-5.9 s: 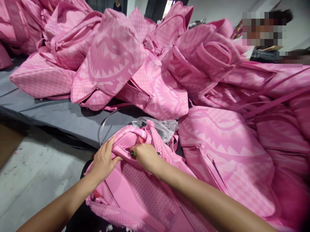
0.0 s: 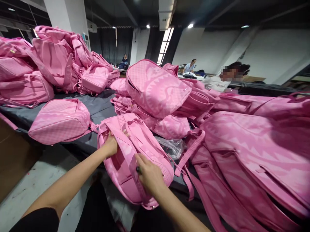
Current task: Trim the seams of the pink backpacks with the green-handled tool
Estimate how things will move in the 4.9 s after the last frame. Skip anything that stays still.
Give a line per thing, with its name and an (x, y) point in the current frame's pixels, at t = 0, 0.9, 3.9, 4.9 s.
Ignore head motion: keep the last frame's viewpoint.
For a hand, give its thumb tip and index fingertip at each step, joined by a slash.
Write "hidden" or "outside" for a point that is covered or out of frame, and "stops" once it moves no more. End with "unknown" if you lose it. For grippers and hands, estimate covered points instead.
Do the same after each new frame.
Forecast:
pink shark-print backpack: (135, 158) (132, 173) (137, 176) (136, 166)
green-handled trimming tool: (139, 169) (162, 208) (201, 221) (181, 189)
left hand: (115, 148)/(123, 139) (104, 157)/(104, 158) (158, 164)/(156, 154) (160, 172)/(160, 168)
right hand: (144, 168)/(138, 157) (157, 207)/(164, 192) (210, 195)/(182, 190) (168, 178)/(168, 176)

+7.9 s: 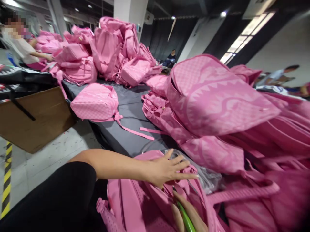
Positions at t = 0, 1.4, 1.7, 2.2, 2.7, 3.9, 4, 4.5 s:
pink shark-print backpack: (150, 197) (168, 218) (169, 220) (170, 222) (172, 220) (174, 226) (175, 227) (177, 230)
green-handled trimming tool: hidden (185, 214) (187, 215) (185, 208) (176, 201) (179, 205) (178, 204) (171, 197)
left hand: (167, 186)/(196, 174) (169, 185)/(197, 177) (170, 181)/(191, 173) (165, 177)/(184, 167) (167, 178)/(184, 166) (158, 177)/(183, 166) (151, 176)/(179, 163) (151, 167)/(178, 163)

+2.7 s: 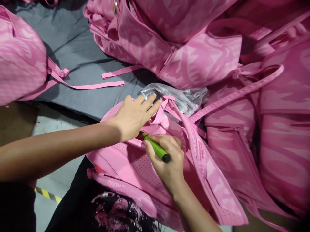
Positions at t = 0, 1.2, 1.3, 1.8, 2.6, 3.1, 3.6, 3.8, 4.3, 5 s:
pink shark-print backpack: (155, 164) (158, 169) (159, 170) (161, 170) (160, 169) (160, 166) (159, 164) (158, 164) (154, 169) (146, 155)
green-handled trimming tool: (156, 148) (159, 151) (158, 151) (150, 146) (147, 145) (149, 147) (136, 141) (153, 147) (157, 149) hidden
left hand: (144, 125)/(161, 102) (134, 129)/(160, 102) (126, 133)/(154, 101) (124, 122)/(153, 101) (120, 121)/(153, 101) (119, 118)/(152, 102) (120, 117)/(152, 100) (119, 118)/(152, 101) (118, 117)/(149, 103) (105, 127)/(137, 108)
right hand: (148, 143)/(149, 140) (150, 144)/(150, 142) (150, 144)/(150, 142) (142, 141)/(143, 138) (137, 140)/(138, 137) (141, 143)/(142, 137) (132, 139)/(130, 132) (148, 144)/(146, 137) (146, 141)/(144, 136) (163, 104)/(167, 100)

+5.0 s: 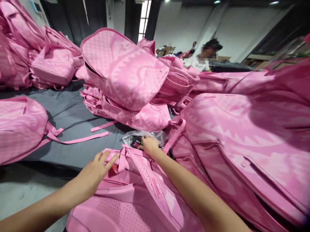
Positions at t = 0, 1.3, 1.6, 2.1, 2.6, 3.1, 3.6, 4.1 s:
pink shark-print backpack: (131, 200) (131, 225) (132, 223) (132, 222) (130, 212) (130, 220) (130, 209) (127, 215)
green-handled trimming tool: hidden (127, 182) (120, 183) (101, 179) (129, 183) (136, 185) (134, 184) (133, 185)
left hand: (92, 176)/(118, 154) (107, 183)/(98, 155) (105, 190)/(95, 162) (101, 187)/(94, 158) (101, 183)/(95, 160) (99, 184)/(93, 163) (98, 183)/(94, 163) (97, 181)/(93, 163)
right hand: (139, 146)/(141, 142) (130, 183)/(123, 183) (113, 186)/(119, 185) (99, 182)/(101, 179) (131, 179)/(128, 182) (135, 181)/(132, 179) (136, 184)/(131, 178) (134, 187)/(128, 179)

